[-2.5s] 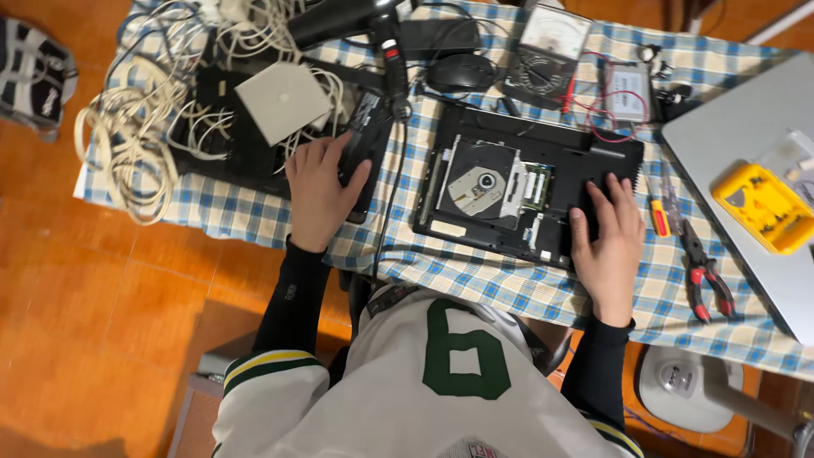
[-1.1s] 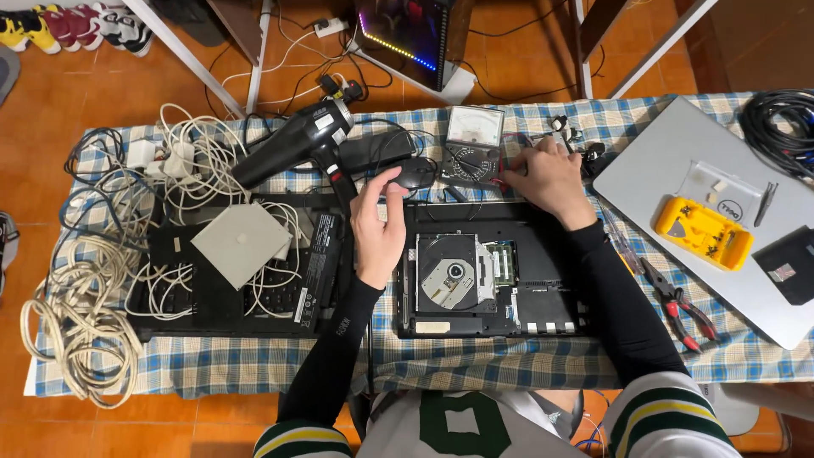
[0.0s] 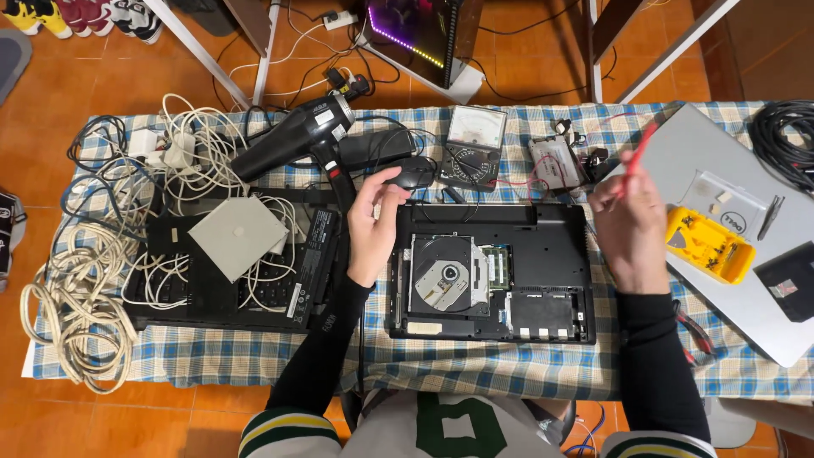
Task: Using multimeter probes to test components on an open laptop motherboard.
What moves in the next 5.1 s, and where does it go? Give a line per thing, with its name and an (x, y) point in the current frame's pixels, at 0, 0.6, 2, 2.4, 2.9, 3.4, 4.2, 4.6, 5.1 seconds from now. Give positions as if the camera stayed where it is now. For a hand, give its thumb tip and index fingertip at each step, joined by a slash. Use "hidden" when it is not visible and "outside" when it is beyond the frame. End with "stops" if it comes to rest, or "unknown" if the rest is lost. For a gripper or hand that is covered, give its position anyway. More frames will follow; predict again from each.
red multimeter probe: (637, 155) (626, 156) (513, 220) (487, 245) (489, 266) (480, 261) (543, 224) (521, 235) (488, 255)
black multimeter probe: hidden hidden (374, 182) (415, 215) (460, 261) (454, 252) (425, 221) (438, 238) (427, 230)
left hand: (396, 192)/(399, 173) (379, 142)/(375, 118) (360, 153)/(369, 147) (396, 193)/(413, 185) (481, 288)/(489, 253) (477, 266)/(465, 247) (424, 221)/(431, 207) (438, 235)/(442, 221) (424, 224)/(428, 212)
right hand: (638, 181)/(627, 159) (613, 176)/(603, 163) (500, 239)/(491, 225) (471, 270)/(478, 229) (481, 273)/(481, 257) (470, 272)/(474, 255) (522, 234)/(516, 230) (501, 245)/(498, 239) (471, 303)/(470, 257)

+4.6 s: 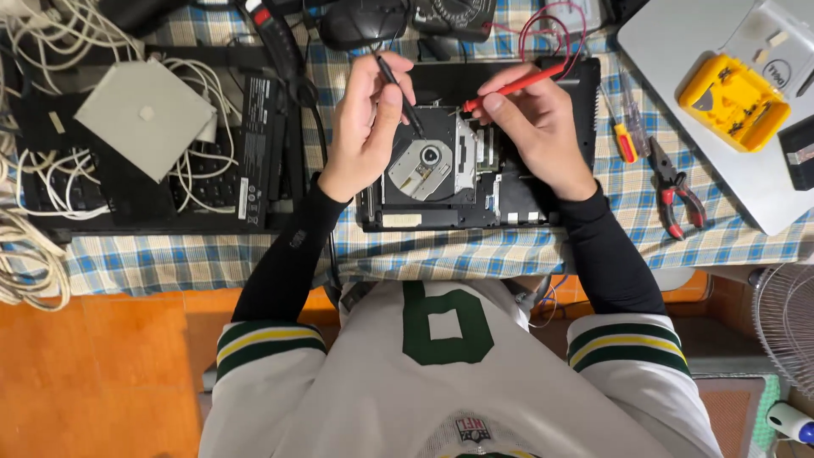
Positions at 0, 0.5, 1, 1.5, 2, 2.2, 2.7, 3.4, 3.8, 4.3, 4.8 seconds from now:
red multimeter probe: (519, 85) (470, 117) (522, 102) (502, 101) (492, 109) (493, 108) (492, 106) stops
black multimeter probe: (399, 94) (384, 83) (407, 88) (413, 90) (417, 93) (416, 93) (420, 88) (425, 89) (425, 87) stops
laptop optical disc drive: (425, 158) (431, 149) (442, 109) (445, 102) stops
left hand: (399, 90)/(405, 67) (378, 73)/(383, 51) (409, 85)/(406, 74) (416, 90)/(410, 75) (417, 91)/(414, 79) (416, 92)/(415, 77) (422, 90)/(421, 75) (431, 93)/(428, 71) (428, 89)/(428, 67) stops
right hand: (489, 101)/(485, 92) (446, 182)/(446, 120) (496, 102)/(478, 93) (483, 99)/(474, 111) (472, 111)/(467, 117) (469, 111)/(462, 116) stops

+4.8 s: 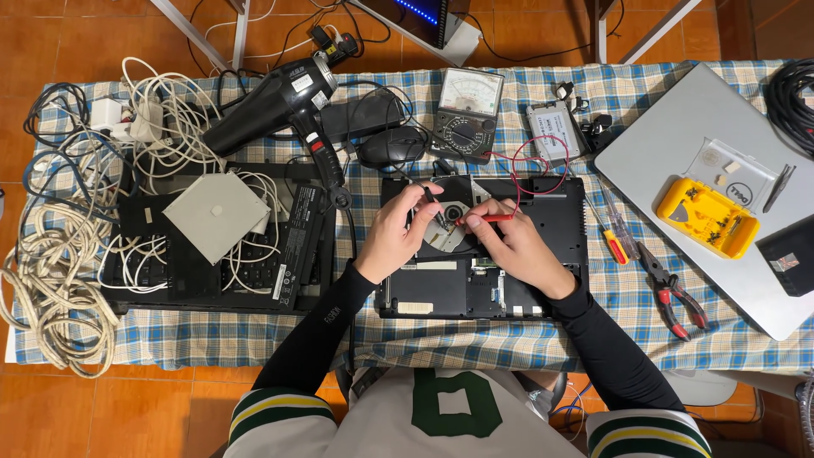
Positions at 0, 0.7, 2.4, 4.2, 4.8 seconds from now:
red multimeter probe: (488, 218) (489, 218) (473, 228) (486, 223) (488, 227)
black multimeter probe: (434, 204) (433, 204) (434, 214) (463, 201) (447, 206)
left hand: (437, 208)/(438, 190) (437, 208)/(437, 189) (451, 218)/(455, 199) unknown
right hand: (470, 223)/(465, 224) (469, 221)/(464, 222) (454, 236)/(454, 216) (467, 237)/(471, 229) (469, 240)/(473, 231)

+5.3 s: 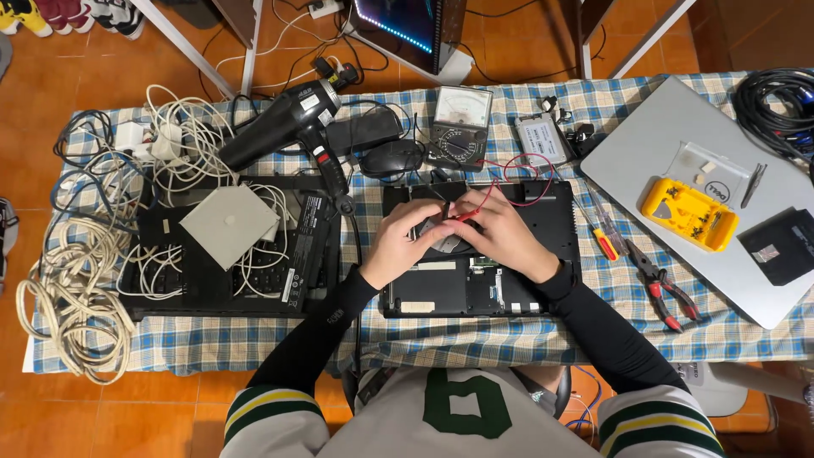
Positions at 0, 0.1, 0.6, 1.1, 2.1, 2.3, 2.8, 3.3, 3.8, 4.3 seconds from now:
red multimeter probe: (464, 216) (464, 220) (475, 216) (480, 214) (483, 209) (482, 211) (479, 211) (476, 219) stops
left hand: (449, 234)/(444, 208) (448, 231)/(443, 212) (433, 226)/(433, 214) (438, 230)/(437, 216) (435, 224)/(432, 211) (436, 226)/(433, 214) (433, 225)/(432, 215) (431, 231)/(429, 220) stops
right hand: (449, 230)/(453, 219) (447, 233)/(451, 221) (456, 231)/(455, 222) (462, 221)/(460, 221) (462, 212)/(461, 221) (460, 215)/(460, 222) (460, 217)/(459, 222) (459, 225)/(458, 228) stops

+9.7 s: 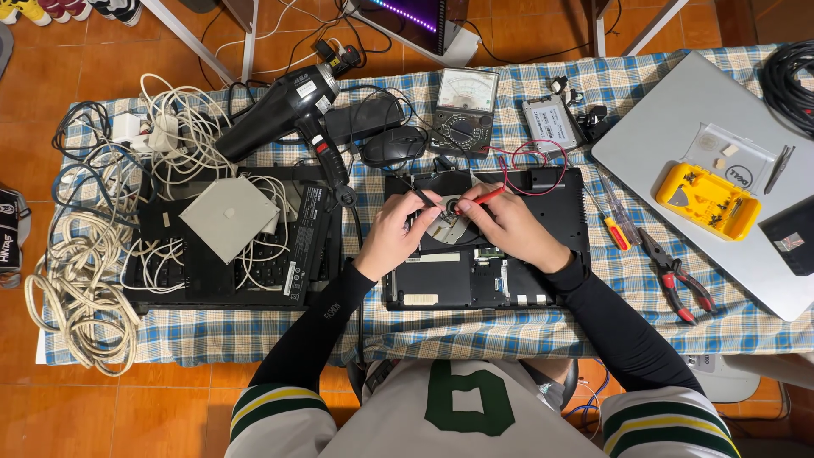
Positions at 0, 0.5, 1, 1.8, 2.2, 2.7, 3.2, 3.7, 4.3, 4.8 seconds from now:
red multimeter probe: (483, 197) (484, 197) (486, 197) (484, 198) (482, 201) (478, 193) (534, 187) (463, 201) stops
black multimeter probe: (426, 200) (427, 200) (429, 203) (428, 203) (427, 206) (415, 197) (476, 189) (410, 206) stops
left hand: (438, 213)/(437, 200) (439, 213)/(439, 201) (441, 217)/(442, 207) (440, 217)/(440, 206) (439, 219)/(438, 208) (438, 204)/(431, 206) (481, 203)/(479, 193) (422, 218)/(422, 205) stops
right hand: (463, 207)/(463, 205) (463, 205)/(462, 204) (467, 204)/(465, 199) (464, 207)/(464, 203) (462, 209)/(462, 206) (464, 205)/(463, 202) (507, 196)/(507, 197) (445, 209)/(446, 207) stops

